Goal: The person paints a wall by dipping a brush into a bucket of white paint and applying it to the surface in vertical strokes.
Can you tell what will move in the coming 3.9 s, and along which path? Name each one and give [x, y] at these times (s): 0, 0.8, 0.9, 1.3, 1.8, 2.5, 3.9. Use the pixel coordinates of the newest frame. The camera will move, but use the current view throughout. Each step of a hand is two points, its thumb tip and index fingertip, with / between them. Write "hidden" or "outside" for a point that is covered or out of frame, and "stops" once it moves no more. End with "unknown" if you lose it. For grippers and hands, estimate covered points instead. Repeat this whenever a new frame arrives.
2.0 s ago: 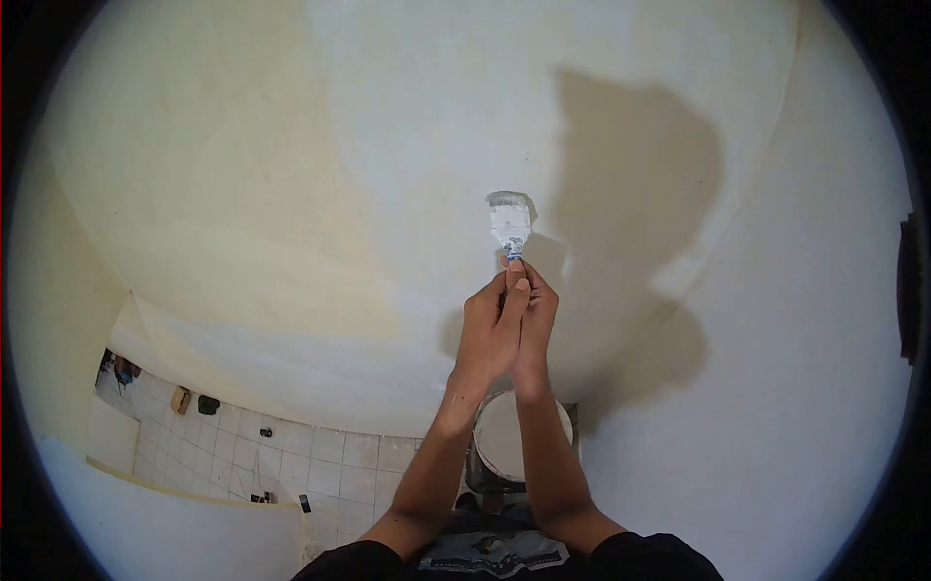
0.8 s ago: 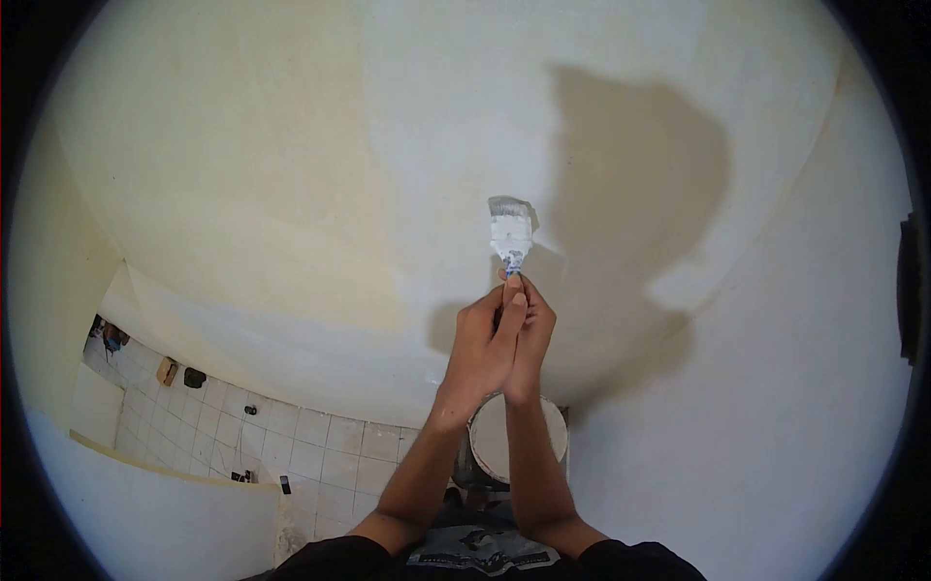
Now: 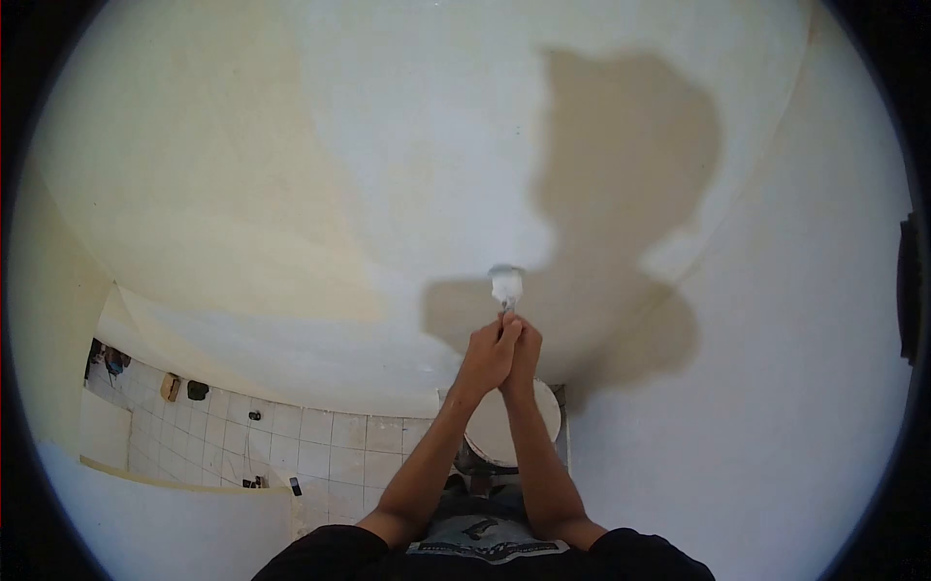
paint-covered flat paintbrush: [506, 292] [507, 329] [509, 329] [546, 256] [513, 316] [547, 260] [540, 314]
left hand: [514, 319]/[513, 331] [514, 350]/[511, 361] [515, 349]/[512, 359] [556, 302]/[560, 310] [518, 340]/[516, 353] [555, 303]/[557, 313] [549, 335]/[545, 347]
right hand: [508, 314]/[498, 331] [506, 350]/[498, 359] [505, 350]/[500, 360] [548, 289]/[532, 287] [510, 339]/[500, 345] [549, 296]/[536, 293] [533, 339]/[525, 346]

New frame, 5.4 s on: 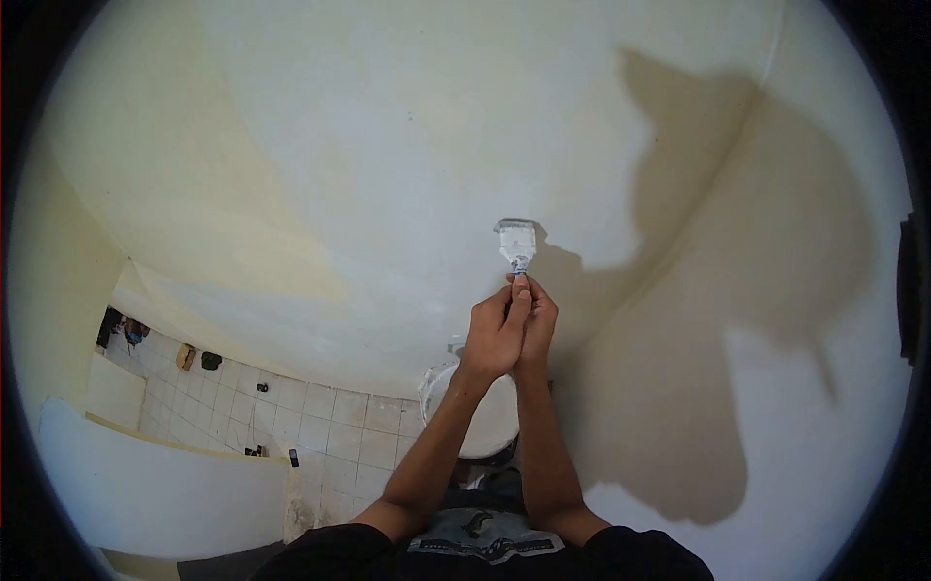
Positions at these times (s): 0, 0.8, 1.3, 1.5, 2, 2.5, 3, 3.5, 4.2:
paint-covered flat paintbrush: [518, 250] [511, 276] [484, 207] [481, 231] [450, 186] [447, 188] [368, 174] [403, 279] [352, 202]
left hand: [522, 289]/[526, 305] [516, 317]/[515, 331] [480, 253]/[490, 269] [480, 269]/[482, 285] [442, 257]/[475, 263] [446, 242]/[471, 271] [361, 237]/[385, 244] [403, 308]/[404, 324] [360, 252]/[366, 258]
right hand: [521, 279]/[507, 280] [510, 313]/[499, 313] [484, 251]/[474, 247] [478, 268]/[468, 272] [451, 262]/[476, 214] [443, 257]/[471, 222] [372, 235]/[367, 227] [402, 307]/[393, 309] [357, 237]/[352, 244]

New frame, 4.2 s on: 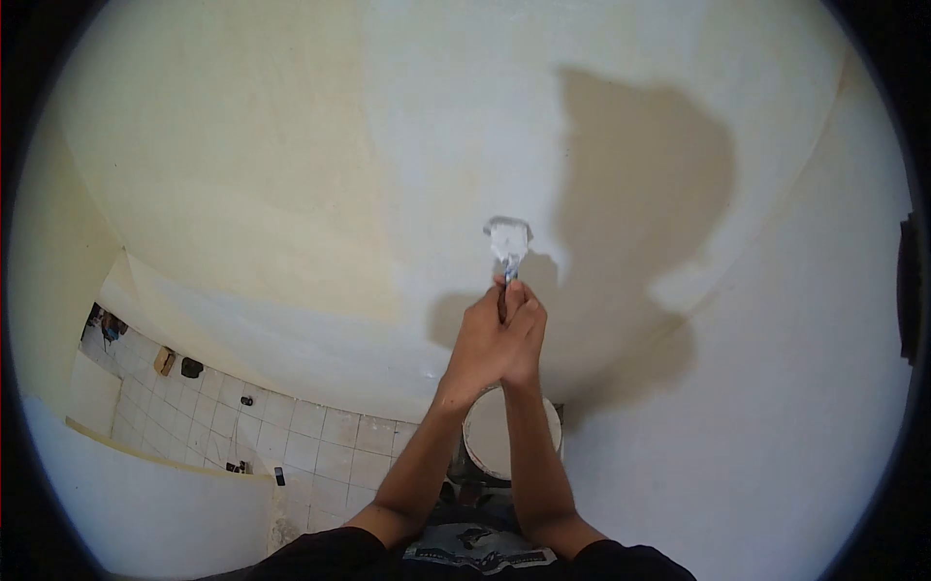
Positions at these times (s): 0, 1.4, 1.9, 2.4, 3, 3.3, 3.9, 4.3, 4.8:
paint-covered flat paintbrush: [509, 248] [488, 292] [481, 282] [502, 376] [510, 421] [509, 419] [517, 409] [536, 357] [529, 337]
left hand: [531, 301]/[515, 303] [499, 333]/[491, 335] [486, 326]/[479, 328] [510, 401]/[502, 404] [517, 433]/[515, 436] [515, 430]/[512, 433] [527, 427]/[520, 435] [549, 395]/[538, 396] [544, 385]/[539, 380]
right hand: [516, 284]/[495, 287] [491, 323]/[475, 324] [481, 323]/[466, 324] [509, 400]/[501, 413] [508, 433]/[506, 438] [505, 430]/[502, 435] [520, 428]/[511, 431] [540, 389]/[526, 392] [541, 378]/[522, 377]

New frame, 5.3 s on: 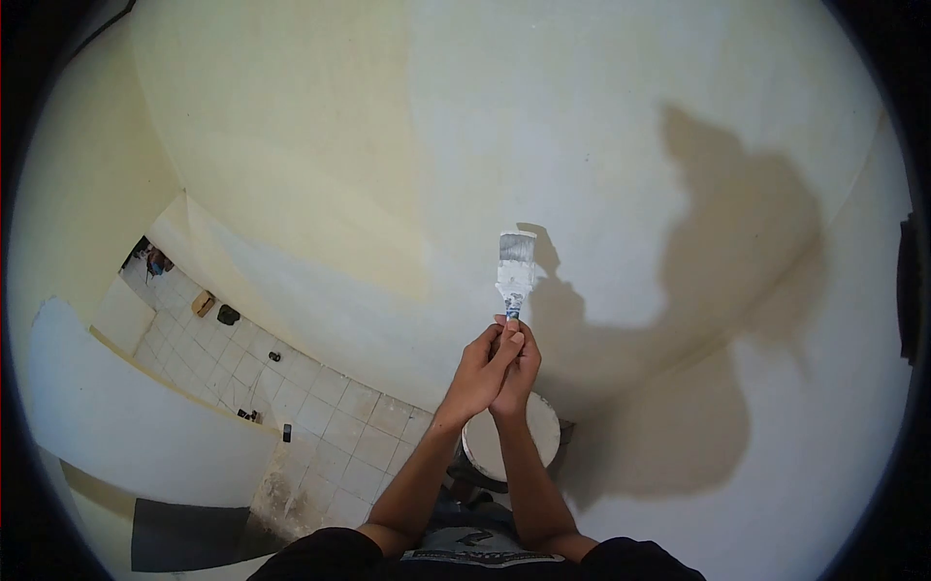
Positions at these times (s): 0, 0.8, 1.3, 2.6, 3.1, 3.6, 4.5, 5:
paint-covered flat paintbrush: [515, 276] [504, 262] [479, 286] [470, 288] [472, 156] [466, 290] [452, 169] [448, 309]
left hand: [516, 333]/[519, 336] [491, 317]/[500, 328] [470, 325]/[477, 338] [461, 316]/[466, 330] [457, 208]/[468, 232] [459, 324]/[461, 334] [438, 221]/[450, 245] [443, 330]/[444, 341]
right hand: [510, 327]/[496, 323] [491, 315]/[484, 307] [470, 324]/[460, 323] [459, 319]/[450, 320] [462, 205]/[452, 205] [456, 326]/[447, 325] [444, 224]/[436, 221] [442, 332]/[431, 335]

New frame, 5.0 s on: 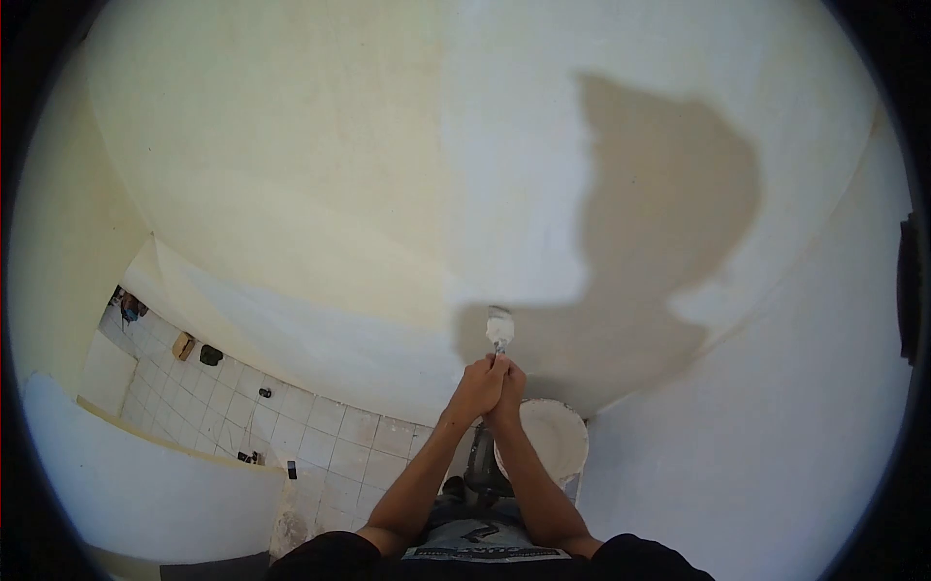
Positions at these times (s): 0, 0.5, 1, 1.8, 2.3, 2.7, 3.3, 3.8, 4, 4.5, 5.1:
paint-covered flat paintbrush: [500, 333] [528, 261] [523, 268] [545, 425] [545, 430] [542, 425] [559, 406] [548, 314] [536, 253] [503, 305] [521, 217]
left hand: [503, 356]/[499, 366] [535, 302]/[533, 318] [524, 312]/[525, 323] [551, 437]/[544, 449] [546, 438]/[547, 443] [545, 436]/[543, 442] [567, 431]/[559, 435] [571, 369]/[560, 370] [565, 324]/[547, 315] [517, 343]/[501, 352] [540, 282]/[528, 285]
right hand: [497, 357]/[484, 362] [528, 299]/[509, 297] [518, 319]/[504, 315] [542, 440]/[535, 445] [541, 440]/[536, 445] [541, 436]/[535, 438] [560, 430]/[549, 433] [555, 359]/[538, 359] [541, 305]/[523, 303] [499, 340]/[485, 345] [523, 258]/[503, 263]

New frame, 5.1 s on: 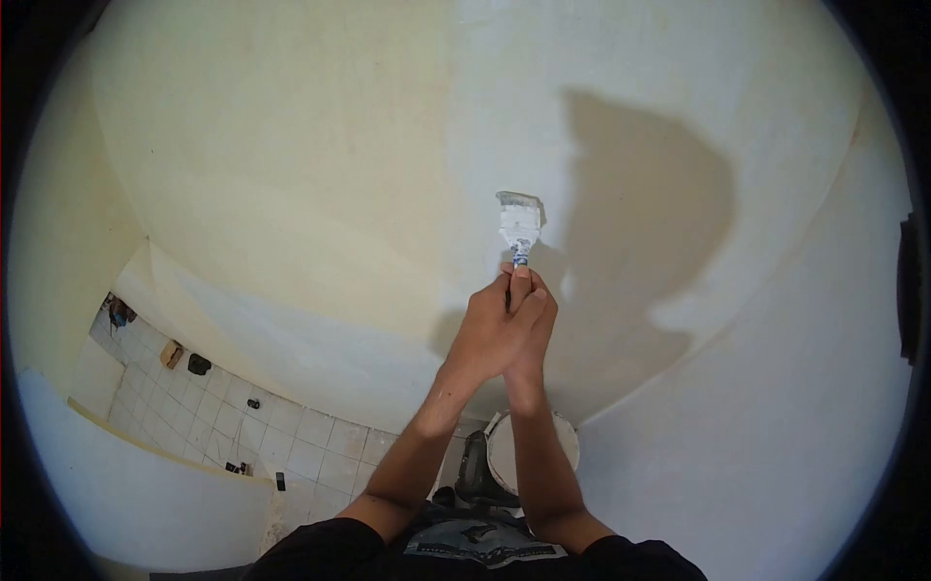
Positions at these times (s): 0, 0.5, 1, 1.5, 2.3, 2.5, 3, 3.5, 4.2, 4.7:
paint-covered flat paintbrush: [519, 231] [490, 317] [521, 229] [516, 252] [517, 214] [521, 193] [479, 320] [479, 301] [479, 320] [511, 284]
left hand: [538, 292]/[525, 295] [500, 353]/[489, 363] [533, 279]/[525, 286] [525, 303]/[517, 310] [538, 267]/[526, 276] [538, 252]/[526, 263] [486, 356]/[474, 366] [490, 336]/[484, 344] [486, 353]/[480, 358] [520, 328]/[512, 335]
right hand: [521, 269]/[501, 274] [489, 344]/[474, 360] [522, 264]/[503, 268] [515, 296]/[497, 300] [522, 254]/[500, 259] [522, 236]/[503, 239] [476, 350]/[462, 356] [482, 325]/[467, 334] [477, 350]/[464, 354] [514, 315]/[498, 327]

